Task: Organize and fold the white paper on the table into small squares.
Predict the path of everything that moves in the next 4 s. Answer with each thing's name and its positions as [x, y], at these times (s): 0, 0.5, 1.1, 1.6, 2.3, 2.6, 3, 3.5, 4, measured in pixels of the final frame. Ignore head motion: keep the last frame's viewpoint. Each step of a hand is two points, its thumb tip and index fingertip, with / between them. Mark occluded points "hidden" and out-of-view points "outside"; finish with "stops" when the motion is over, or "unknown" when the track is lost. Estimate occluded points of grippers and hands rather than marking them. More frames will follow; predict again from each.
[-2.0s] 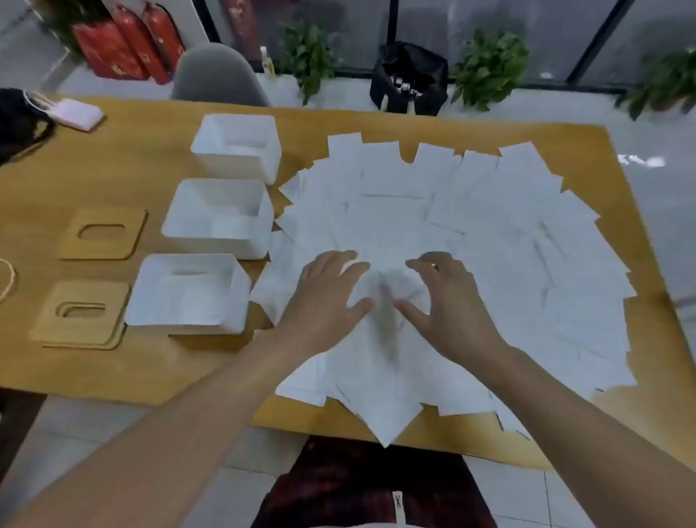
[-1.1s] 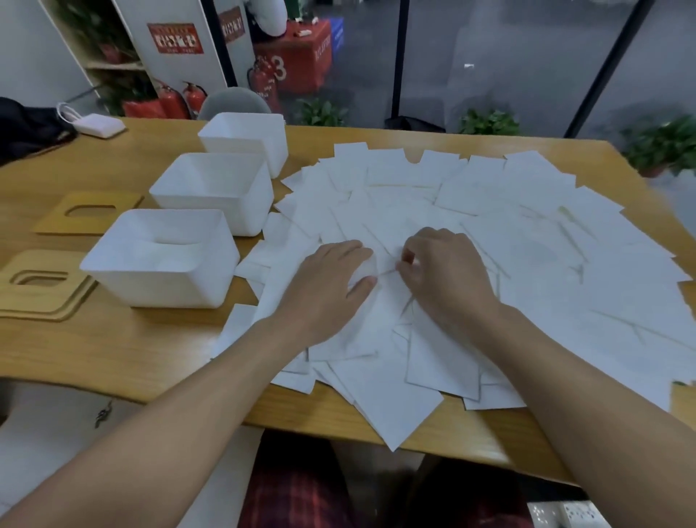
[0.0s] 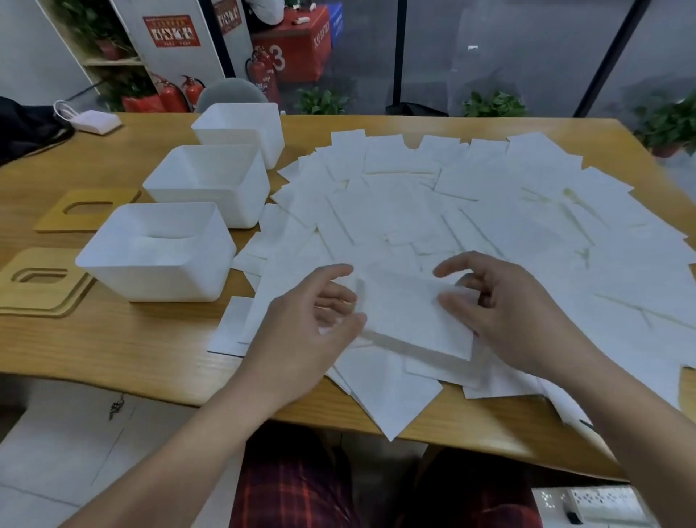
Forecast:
white paper sheet: [414, 311] [435, 321] hidden hidden hidden hidden hidden hidden hidden
white paper sheet: hidden [343, 314] [386, 322] [442, 318] [425, 323] [425, 323] [425, 323] [425, 323] hidden
white paper sheet: hidden hidden hidden hidden hidden [367, 268] [386, 254] [411, 286] [436, 306]
left hand: [362, 312]/[354, 273] [351, 322]/[353, 317] [349, 327]/[363, 307] [397, 307]/[405, 287] [362, 287]/[369, 265] [349, 267]/[352, 267] [359, 249]/[355, 255] [383, 291]/[387, 269] [399, 268]/[404, 253]
right hand: [445, 294]/[438, 280] [464, 302]/[458, 312] [404, 307]/[400, 303] [474, 305]/[471, 293] [466, 308]/[476, 282] [447, 318]/[451, 302] [444, 310]/[449, 276] [444, 289]/[443, 285] [491, 287]/[493, 268]

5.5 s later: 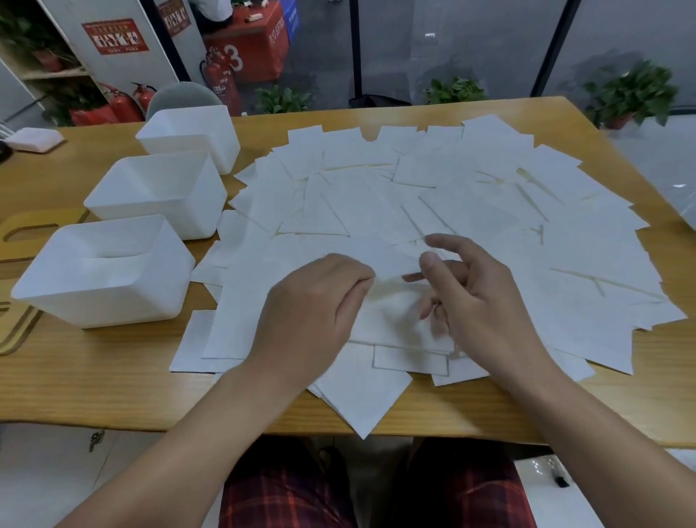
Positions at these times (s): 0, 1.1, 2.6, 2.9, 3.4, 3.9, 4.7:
white paper sheet: [381, 265] [396, 309] hidden hidden hidden hidden hidden
white paper sheet: hidden hidden [331, 309] [385, 310] [391, 313] [388, 313] hidden
left hand: [359, 280]/[366, 280] [359, 286]/[357, 255] [315, 245]/[322, 246] [345, 276]/[340, 273] [342, 288]/[344, 282] [339, 281]/[317, 264] [370, 288]/[367, 298]
right hand: [427, 256]/[428, 238] [428, 294]/[430, 272] [371, 315]/[365, 281] [410, 292]/[414, 266] [420, 304]/[424, 280] [420, 311]/[419, 298] [435, 273]/[428, 254]

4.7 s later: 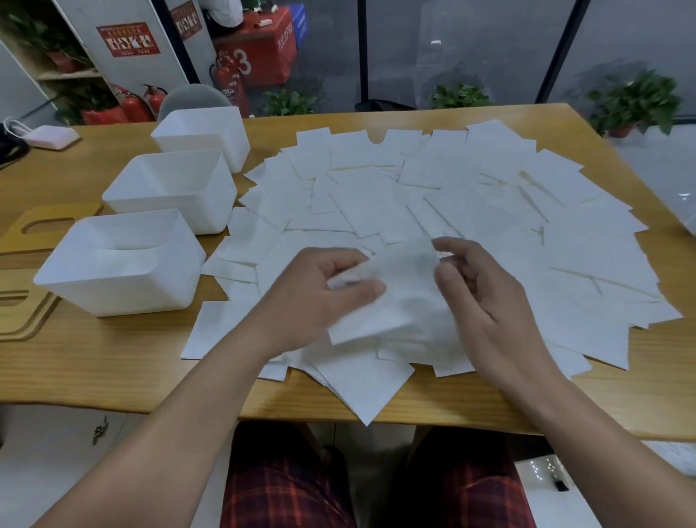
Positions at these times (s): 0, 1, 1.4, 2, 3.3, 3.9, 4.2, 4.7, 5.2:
white paper sheet: [386, 290] [401, 308] [402, 304] [402, 304] hidden hidden hidden hidden hidden
white paper sheet: hidden hidden [425, 262] [437, 221] [402, 304] [402, 304] [402, 304] hidden hidden
white paper sheet: [362, 377] [362, 377] [362, 377] [362, 377] [362, 377] [366, 386] [376, 395] [392, 303] [383, 299]
left hand: [376, 281]/[372, 290] [383, 297]/[376, 275] [378, 286]/[384, 277] [371, 285]/[370, 269] [359, 312]/[361, 316] [363, 327]/[371, 323] [358, 329]/[395, 333] [365, 283]/[367, 272] [313, 296]/[307, 273]
right hand: [439, 266]/[432, 249] [414, 270]/[412, 255] [417, 260]/[422, 265] [479, 198]/[475, 206] [394, 336]/[417, 346] [381, 377]/[397, 386] [404, 386]/[401, 393] [434, 279]/[432, 261] [415, 281]/[416, 262]

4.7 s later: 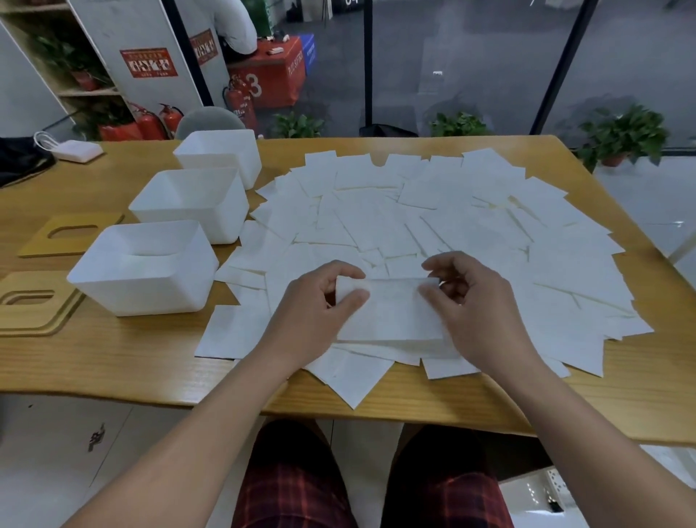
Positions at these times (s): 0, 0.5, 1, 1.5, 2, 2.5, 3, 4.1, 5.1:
white paper sheet: hidden [308, 273] [308, 272] [305, 281] [345, 284] [387, 307] [385, 308] hidden hidden
white paper sheet: hidden hidden hidden hidden hidden hidden hidden [377, 284] [387, 305]
left hand: [366, 289]/[367, 280] [318, 302]/[313, 280] [300, 285]/[307, 288] [288, 307]/[301, 295] [352, 311]/[362, 303] [357, 276]/[356, 253] [330, 289]/[334, 266] [367, 303]/[384, 284] [326, 280]/[329, 259]
right hand: [427, 288]/[426, 271] [411, 290]/[412, 273] [388, 309]/[387, 299] [373, 315]/[373, 311] [367, 288]/[373, 262] [418, 283]/[399, 277] [413, 290]/[420, 274] [410, 289]/[408, 311] [426, 296]/[433, 273]

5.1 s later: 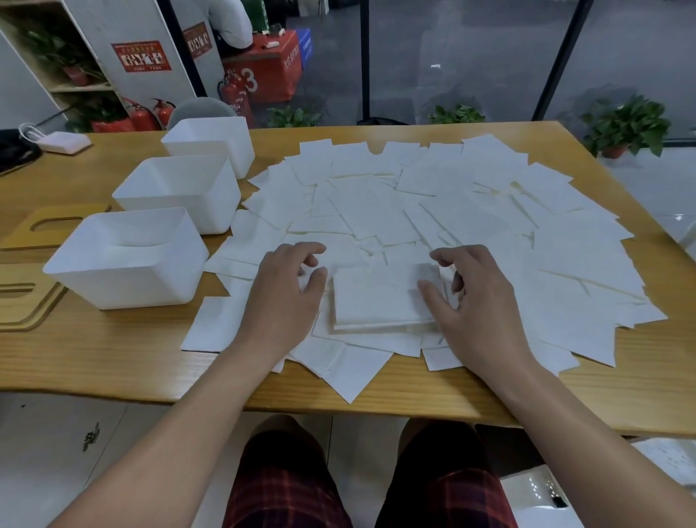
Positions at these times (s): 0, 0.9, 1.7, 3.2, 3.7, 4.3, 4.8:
white paper sheet: hidden [312, 268] [396, 281] hidden hidden hidden hidden
stack of white paper sheets: hidden hidden hidden [389, 293] [379, 305] [378, 306] [368, 309]
left hand: [320, 268]/[324, 247] [307, 256]/[313, 261] [374, 300]/[385, 279] [370, 285]/[357, 271] [347, 317]/[332, 245] [353, 310]/[328, 237] [352, 313]/[321, 241]
right hand: [427, 284]/[434, 260] [425, 290]/[426, 276] [430, 279]/[414, 274] [406, 293]/[421, 233] [404, 310]/[420, 248] [406, 263]/[404, 262] [424, 264]/[397, 266]

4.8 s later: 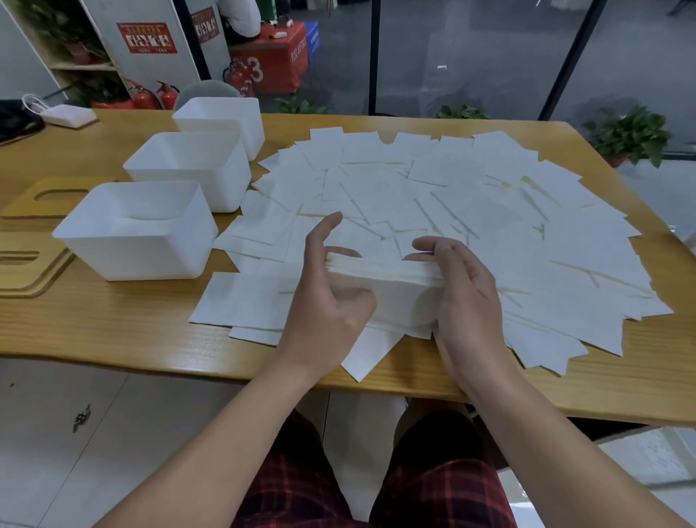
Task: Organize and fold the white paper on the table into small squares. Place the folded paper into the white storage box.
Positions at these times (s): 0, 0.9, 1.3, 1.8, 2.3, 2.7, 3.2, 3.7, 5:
stack of white paper sheets: [384, 287] [379, 279] [299, 240] [138, 207] [123, 199] [105, 210] [127, 231] [134, 235] [134, 235]
left hand: [367, 291]/[341, 217] [348, 272]/[337, 210] [255, 236]/[218, 171] [87, 207]/[92, 205] [83, 204]/[90, 203] [67, 205]/[74, 201] [93, 217]/[110, 219] [95, 218]/[116, 228] [240, 232]/[250, 244]
right hand: [443, 244]/[416, 245] [423, 280]/[416, 259] [339, 232]/[361, 196] [192, 216]/[182, 211] [187, 200]/[171, 189] [145, 190]/[139, 191] [152, 215]/[155, 228] [165, 221]/[162, 215] [245, 234]/[248, 234]

